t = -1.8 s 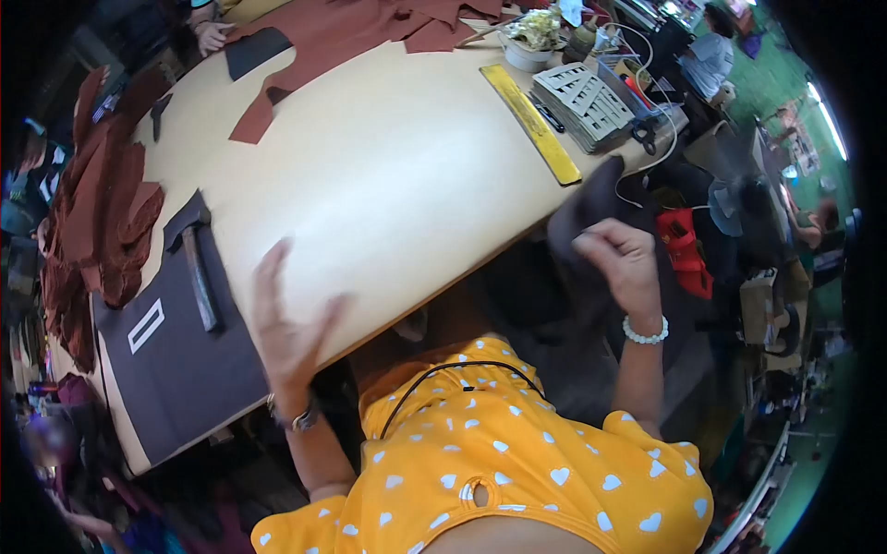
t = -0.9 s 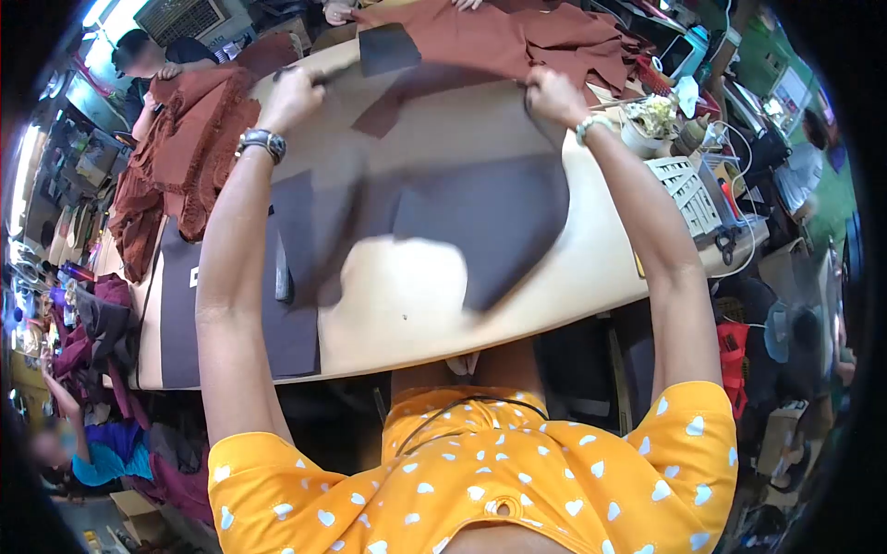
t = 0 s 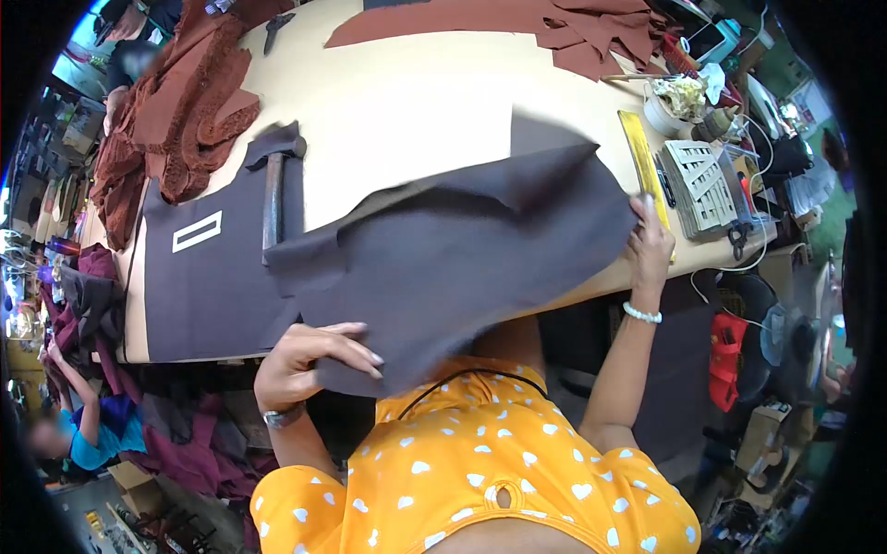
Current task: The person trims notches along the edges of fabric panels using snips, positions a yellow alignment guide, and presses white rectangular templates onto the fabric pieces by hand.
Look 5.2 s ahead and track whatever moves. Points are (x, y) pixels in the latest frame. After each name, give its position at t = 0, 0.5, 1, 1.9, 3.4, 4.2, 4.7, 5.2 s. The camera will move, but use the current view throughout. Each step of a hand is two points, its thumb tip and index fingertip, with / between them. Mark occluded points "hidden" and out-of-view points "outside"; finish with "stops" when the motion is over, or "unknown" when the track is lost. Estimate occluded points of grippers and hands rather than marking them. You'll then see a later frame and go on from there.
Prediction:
dark brown fabric panel: (450, 263) (455, 319) (469, 276) (477, 305) (460, 319) (433, 295) (434, 303) (431, 294)
left hand: (350, 390)/(359, 373) (512, 260)/(518, 241) (382, 164)/(398, 150) (454, 243)/(466, 222) (443, 260)/(448, 238) (347, 199)/(351, 184) (329, 186)/(333, 177) (321, 187)/(325, 179)
right hand: (640, 208)/(632, 199) (566, 258)/(544, 234) (635, 355)/(630, 332) (472, 219)/(477, 199) (467, 247)/(467, 246) (549, 299)/(560, 294) (575, 320)/(582, 318) (581, 287)/(583, 268)

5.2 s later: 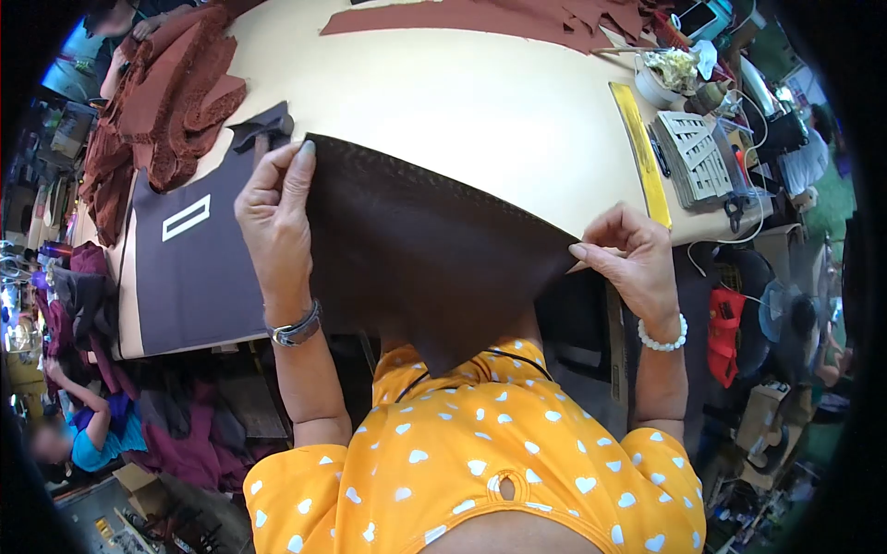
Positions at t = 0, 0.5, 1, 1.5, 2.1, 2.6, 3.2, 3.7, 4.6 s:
dark brown fabric panel: (423, 256) (412, 93) outside (427, 167) (429, 168) (431, 170) (430, 179) (433, 200) (450, 220)
black thread snips: (660, 154) (660, 154) (660, 154) (660, 154) (660, 154) (660, 154) (660, 154) (660, 154) (660, 131)
left hand: (307, 150)/(311, 143) outside (278, 62)/(284, 41) (347, 265)/(351, 251) (480, 293)/(472, 240) (544, 306)/(537, 255) unknown
right hand: (579, 248)/(580, 229) outside (600, 58)/(591, 42) (539, 248)/(534, 240) (540, 278)/(531, 253) (549, 267)/(533, 231) (516, 118)/(510, 85) (504, 123)/(510, 83) (656, 143)/(656, 144)

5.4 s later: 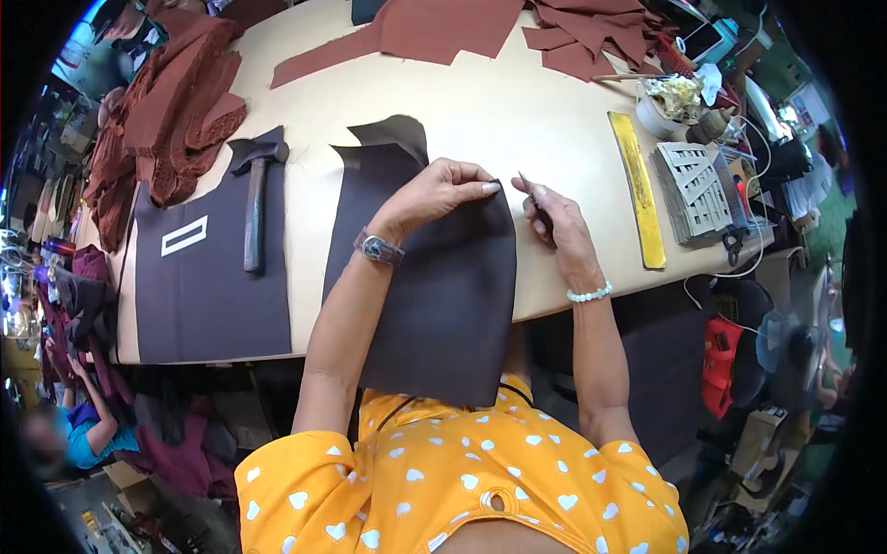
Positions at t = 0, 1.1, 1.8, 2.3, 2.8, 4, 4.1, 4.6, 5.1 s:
dark brown fabric panel: (437, 284) (435, 285) (434, 289) (441, 277) (425, 290) (400, 257) (420, 253) (474, 260) (469, 265)
black thread snips: (538, 208) (519, 218) (517, 223) (655, 175) (661, 205) stops
left hand: (496, 191)/(497, 194) (495, 211)/(499, 210) (496, 214)/(499, 214) (487, 190)/(493, 189) (444, 185)/(428, 150) (315, 289)/(335, 261) (318, 288)/(333, 257) (422, 289)/(388, 247) (410, 289)/(378, 244)
right hand: (539, 187)/(515, 186) (519, 214)/(520, 185) (516, 214)/(519, 184) (650, 176)/(669, 171) (454, 270)/(470, 231) (372, 288)/(364, 252) (384, 276)/(377, 244) (603, 213)/(610, 185) (605, 222)/(634, 185)

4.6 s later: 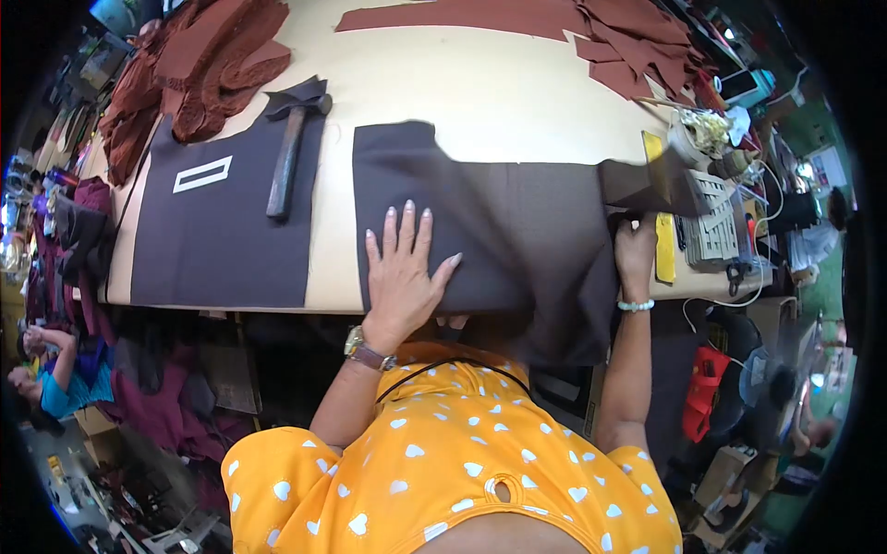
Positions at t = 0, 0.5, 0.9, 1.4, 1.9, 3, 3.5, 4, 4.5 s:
dark brown fabric panel: (506, 242) (504, 245) (508, 243) (490, 259) stops
yellow alignment guide: (663, 229) (663, 229) (663, 229) (663, 203) (698, 164) (495, 211) (494, 211) (493, 204) (493, 204)
right hand: (628, 222)/(638, 197) (638, 227)/(668, 199) (518, 266)/(558, 237) (669, 262)/(682, 268) (740, 217)/(748, 213) (608, 229)/(615, 209) (606, 236)/(615, 215) stops

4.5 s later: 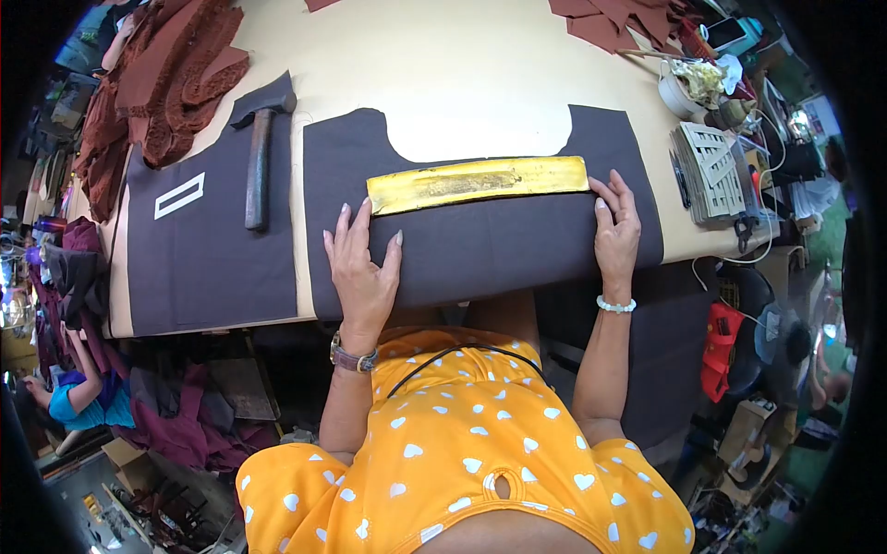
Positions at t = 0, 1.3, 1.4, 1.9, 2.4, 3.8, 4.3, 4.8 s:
white rectangular slotted template: (714, 169) (714, 169) (714, 169) (714, 169) (720, 156) (485, 218) stops
left hand: (394, 238)/(369, 203) (394, 238)/(383, 209) (393, 238)/(384, 211) (424, 232)/(415, 200) (432, 227)/(418, 199) (416, 226)/(399, 174) stops
right hand: (601, 200)/(610, 174) (588, 202)/(587, 186) (586, 202)/(586, 187) (616, 178)/(619, 162) (704, 165)/(716, 175) (546, 197)/(558, 167) (557, 208)/(577, 178) (557, 209)/(573, 186)

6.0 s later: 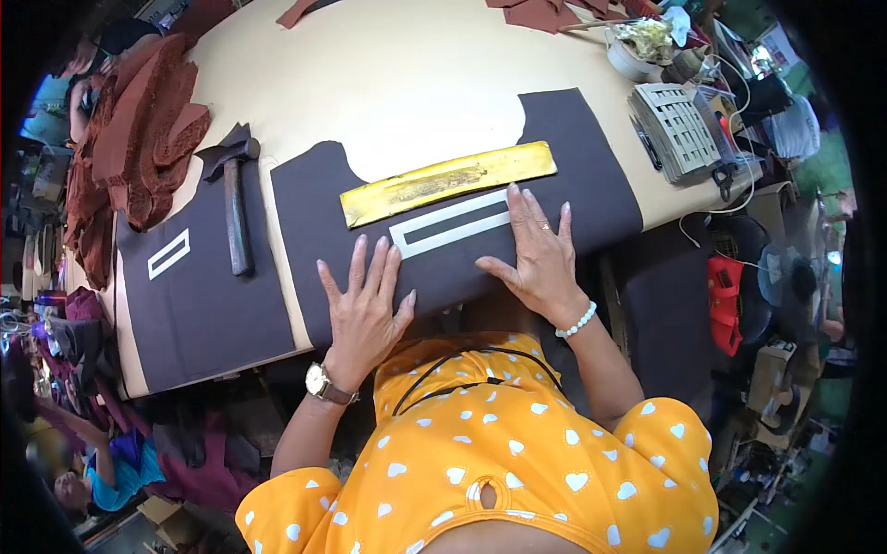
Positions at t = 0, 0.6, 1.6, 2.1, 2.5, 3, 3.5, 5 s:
dark brown fabric panel: (450, 249) (450, 249) (189, 295) (203, 284) (199, 281) (206, 286) (200, 290) (204, 301)
yellow alignment guide: (448, 181) (500, 126) (598, 103) stops
white rectangular slotted template: (453, 224) (141, 279) stops
hammer: (236, 208) (236, 208) hidden hidden hidden hidden hidden (248, 272)
left hand: (405, 293)/(393, 250) (342, 252)/(310, 229) (97, 292)/(80, 270) (134, 292)/(118, 279) (136, 281)/(115, 274) (139, 281)/(120, 276) (151, 250)/(131, 248) (207, 230)/(185, 216)
right hand: (477, 267)/(518, 192) (539, 153)/(547, 138) (270, 148)/(260, 112) (241, 194)/(224, 156) (230, 196)/(230, 156) (229, 198)/(233, 159) (226, 198)/(232, 159) (214, 257)/(208, 235)

